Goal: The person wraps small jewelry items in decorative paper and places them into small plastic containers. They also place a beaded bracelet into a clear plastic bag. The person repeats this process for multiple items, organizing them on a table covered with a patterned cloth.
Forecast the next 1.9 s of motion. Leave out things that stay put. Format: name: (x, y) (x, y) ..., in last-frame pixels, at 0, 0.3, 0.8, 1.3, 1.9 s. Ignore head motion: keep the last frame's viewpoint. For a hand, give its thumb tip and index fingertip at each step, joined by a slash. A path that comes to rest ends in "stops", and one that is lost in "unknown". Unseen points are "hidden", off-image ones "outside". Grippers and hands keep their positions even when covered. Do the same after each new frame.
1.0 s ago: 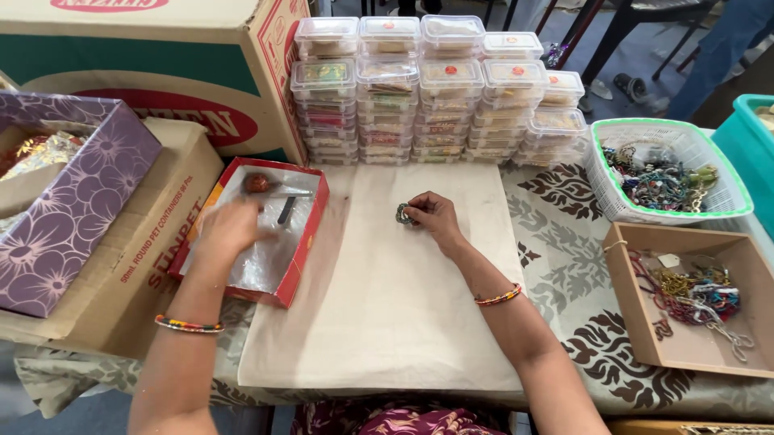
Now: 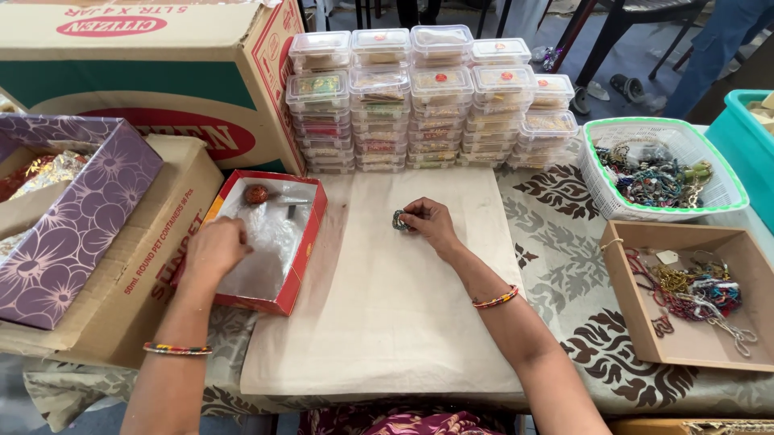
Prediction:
dark beaded bracelet: (399, 220) (400, 219) (421, 200) (443, 200) (443, 200)
clear plastic bag: (267, 230) (265, 235) (267, 232) (403, 216) (389, 199)
left hand: (251, 252)/(241, 240) (253, 248)/(234, 207) (250, 237)/(251, 235) (390, 199)/(406, 201) (423, 244)/(406, 219)
right hand: (403, 215)/(405, 212) (404, 214)/(405, 211) (425, 198)/(428, 192) (448, 196)/(450, 192) (448, 195)/(452, 191)

